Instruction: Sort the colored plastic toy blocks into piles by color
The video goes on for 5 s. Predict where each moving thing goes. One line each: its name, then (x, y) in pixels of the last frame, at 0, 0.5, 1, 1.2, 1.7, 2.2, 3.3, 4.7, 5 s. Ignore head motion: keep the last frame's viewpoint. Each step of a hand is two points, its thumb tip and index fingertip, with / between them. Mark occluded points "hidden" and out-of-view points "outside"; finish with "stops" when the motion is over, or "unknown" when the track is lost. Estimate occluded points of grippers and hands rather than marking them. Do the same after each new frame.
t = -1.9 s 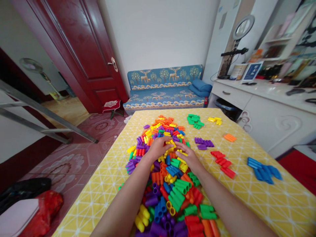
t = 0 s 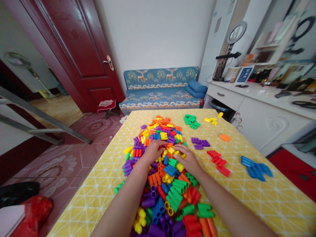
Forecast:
yellow tube block: hidden hidden (172, 153) (172, 152) (178, 146) (210, 122) (204, 117) stops
yellow tube block: hidden hidden hidden hidden hidden hidden (162, 140) (207, 126) (207, 126)
left hand: (164, 149)/(168, 144) (164, 148)/(168, 145) (163, 149)/(167, 148) (162, 148)/(167, 149) (163, 145)/(167, 143) (163, 145)/(167, 143) (157, 143)/(161, 138) (162, 143)/(166, 137) (163, 146)/(167, 144)
right hand: (174, 155)/(172, 148) (174, 155)/(172, 149) (177, 154)/(174, 149) (176, 155)/(173, 150) (182, 147)/(181, 145) (209, 126)/(210, 124) (164, 142)/(164, 136) unknown

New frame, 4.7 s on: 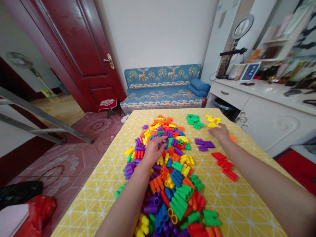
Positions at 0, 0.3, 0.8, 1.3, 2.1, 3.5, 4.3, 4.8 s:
red tube block: hidden hidden hidden (164, 144) (160, 147) (175, 148) (214, 163) (216, 164)
left hand: (164, 144)/(168, 138) (165, 148)/(170, 146) (165, 149)/(169, 142) (160, 145)/(166, 141) (166, 146)/(161, 145) (172, 153)/(172, 146) (169, 152)/(169, 150) (170, 152)/(167, 147)

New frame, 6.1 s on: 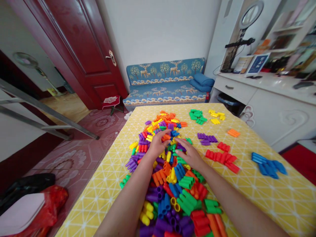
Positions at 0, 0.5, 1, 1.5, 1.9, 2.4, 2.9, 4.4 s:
orange tube block: (166, 138) (173, 140) (177, 143) (184, 140) (195, 133) (225, 129) (242, 127) (242, 127)
left hand: (169, 140)/(171, 131) (173, 142)/(175, 130) (175, 140)/(177, 136) (173, 143)/(177, 139) (173, 143)/(178, 141) stops
right hand: (177, 151)/(174, 139) (180, 152)/(176, 145) (181, 151)/(176, 141) (183, 144)/(181, 142) (192, 137)/(193, 136) unknown

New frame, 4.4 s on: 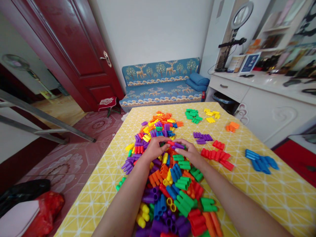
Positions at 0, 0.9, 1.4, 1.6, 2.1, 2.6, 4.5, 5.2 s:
red tube block: (170, 143) (171, 145) (190, 140) (209, 139) (212, 148) hidden hidden hidden
group of blue blocks: (262, 161) (262, 161) (262, 161) (262, 161) (262, 161) (262, 161) hidden (252, 153)
left hand: (170, 145)/(173, 141) (171, 144)/(169, 145) (170, 143)/(171, 145) (168, 142)/(169, 144) (164, 141)/(168, 141) (164, 141)/(167, 141) (164, 141)/(167, 141) (163, 140)/(166, 139)
right hand: (176, 149)/(173, 142) (175, 148)/(172, 140) (193, 143)/(189, 137) (210, 140)/(207, 138) (210, 143)/(209, 144) (205, 143)/(202, 140) unknown

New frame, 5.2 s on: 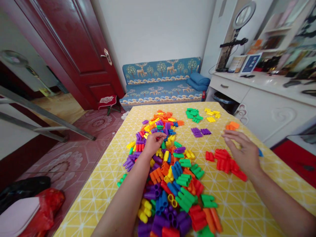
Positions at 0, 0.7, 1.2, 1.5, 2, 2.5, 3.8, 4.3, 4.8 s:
purple tube block: hidden (186, 143) (202, 137) (209, 137) stops
bunch of purple and blue blocks: hidden hidden hidden hidden (166, 130) (163, 131) (169, 137) stops
left hand: (163, 138)/(167, 137) (172, 145)/(172, 141) (170, 144)/(171, 142) (169, 143)/(171, 141) (161, 137)/(163, 133) (161, 139)/(162, 126) (170, 141)/(166, 136) stops
right hand: (226, 140)/(221, 137) (183, 141)/(180, 142) (200, 134)/(200, 133) (209, 132)/(208, 129) (170, 134)/(171, 125) (163, 137)/(161, 130) (169, 139)/(168, 134) (168, 140)/(169, 131) (169, 140)/(169, 135)

